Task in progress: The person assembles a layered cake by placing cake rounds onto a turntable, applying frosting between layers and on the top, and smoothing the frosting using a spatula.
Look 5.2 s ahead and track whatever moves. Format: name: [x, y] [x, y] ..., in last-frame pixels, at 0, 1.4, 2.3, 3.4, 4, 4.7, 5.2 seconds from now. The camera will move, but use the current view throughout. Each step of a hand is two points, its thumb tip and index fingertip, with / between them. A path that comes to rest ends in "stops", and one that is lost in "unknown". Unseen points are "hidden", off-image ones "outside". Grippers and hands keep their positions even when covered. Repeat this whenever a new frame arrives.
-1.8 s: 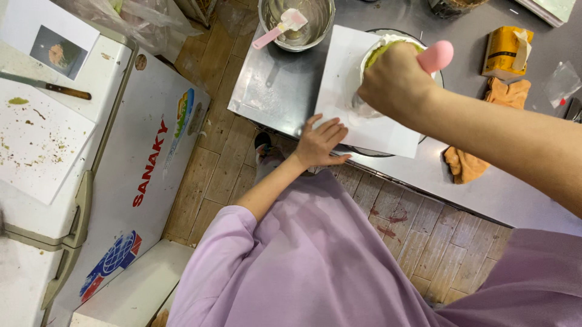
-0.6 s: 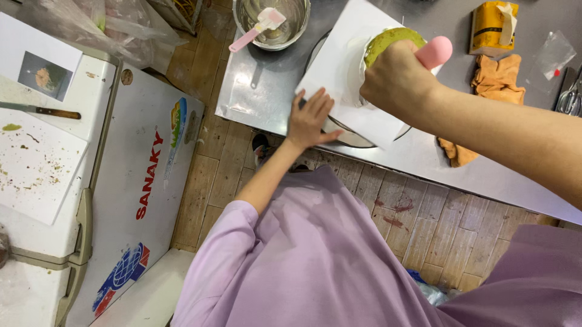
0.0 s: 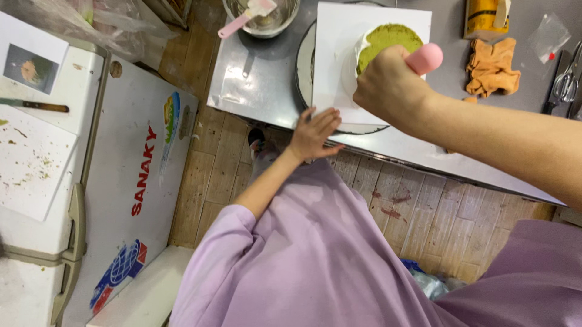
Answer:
icing spatula with pink handle: [406, 70] [423, 76] [425, 98] outside outside outside outside
round green cake with white frosting: [387, 53] [369, 44] [376, 45] [350, 46] stops
square white cake board: [371, 65] [353, 69] [352, 69] [340, 73] stops
left hand: [345, 146]/[339, 117] [287, 70]/[277, 48] [310, 98]/[292, 83] [272, 123]/[276, 118] [228, 52]/[218, 50] stops
right hand: [395, 87]/[400, 89] [420, 93]/[426, 90] [416, 107]/[416, 89] outside outside outside outside

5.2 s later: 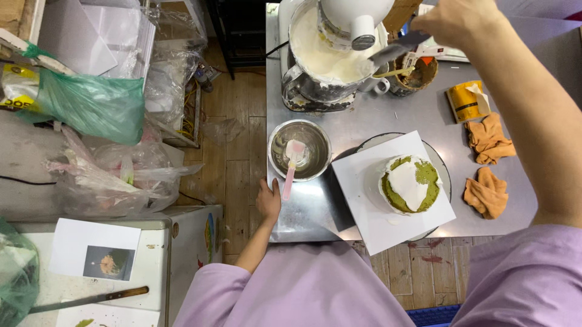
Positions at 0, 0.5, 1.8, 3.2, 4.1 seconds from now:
icing spatula with pink handle: [416, 38] [377, 87] [472, 226] [482, 234] [504, 206]
square white cake board: [394, 193] [394, 193] [394, 193] [404, 189] [405, 192]
left hand: [275, 178]/[267, 177] [275, 178]/[267, 178] [322, 204]/[315, 194] [369, 227]/[360, 214] [334, 214]/[332, 196]
right hand: [434, 26]/[423, 28] [377, 88]/[375, 80] [481, 237]/[476, 220] [492, 244]/[486, 231] [505, 218]/[501, 203]

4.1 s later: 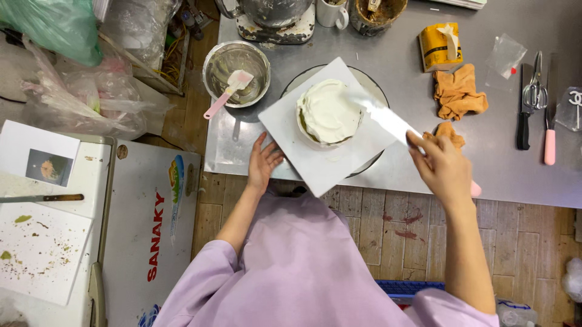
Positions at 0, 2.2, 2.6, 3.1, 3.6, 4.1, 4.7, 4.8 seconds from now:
icing spatula with pink handle: [409, 138] outside outside [412, 153] [396, 160] [427, 147] [415, 149] [396, 157]
round green cake with white frosting: [329, 113] [353, 121] [353, 121] [355, 117] [354, 110] [358, 102] [339, 97] [337, 98]
square white cake board: [328, 127] [339, 122] [339, 122] [341, 119] [341, 114] [337, 111] [330, 115] [331, 117]
left hand: [256, 144]/[266, 132] [240, 157]/[267, 148] [241, 154]/[269, 147] [289, 159]/[284, 146] [282, 160]/[286, 151] [264, 159]/[291, 156] [232, 153]/[264, 138] [234, 155]/[266, 140]
right hand: [408, 150]/[407, 135] outside outside/[356, 6] [419, 172]/[416, 152] [402, 178]/[399, 161] [434, 170]/[437, 153] [421, 168]/[421, 154] [404, 179]/[402, 165]

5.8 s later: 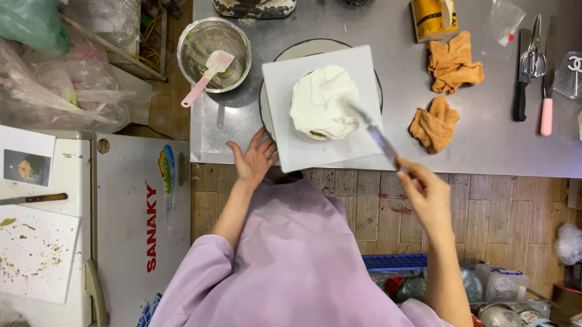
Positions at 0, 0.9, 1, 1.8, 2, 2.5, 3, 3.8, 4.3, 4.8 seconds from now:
icing spatula with pink handle: [393, 156] [404, 141] [394, 141] [374, 159] [378, 164] [380, 143] [375, 162] [325, 130] outside outside
round green cake with white frosting: [325, 103] [342, 91] [341, 89] [320, 100] [327, 101] [331, 81] [319, 101] [333, 84] [334, 91] [334, 91]
square white cake board: [322, 109] [326, 96] [326, 94] [324, 106] [326, 103] [317, 96] [321, 108] [317, 93] [321, 100] [321, 100]
left hand: [226, 143]/[265, 128] [226, 131]/[263, 120] [236, 131]/[273, 128] [227, 131]/[266, 120] [257, 135]/[300, 143] [241, 133]/[285, 126] [226, 130]/[266, 124] [250, 135]/[281, 136] [262, 138]/[268, 137] [242, 132]/[258, 135]
right hand: [399, 175]/[401, 161] [405, 159]/[409, 141] [398, 157]/[401, 143] [378, 175]/[379, 156] [383, 180]/[384, 162] [381, 157]/[384, 140] [378, 179]/[381, 160] [336, 153]/[332, 134] outside outside

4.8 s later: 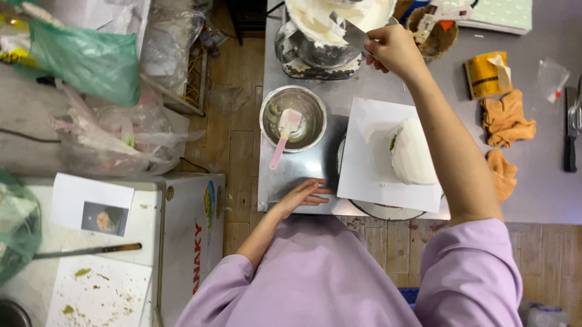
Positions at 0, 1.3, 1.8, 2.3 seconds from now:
icing spatula with pink handle: [362, 42] [430, 119] [430, 110] [382, 14]
left hand: [316, 183]/[324, 182] [347, 198]/[348, 191] [337, 179]/[343, 179] [333, 190]/[342, 189]
right hand: [368, 43]/[365, 43] [432, 134]/[438, 135] [427, 122]/[423, 118] [370, 22]/[371, 20]

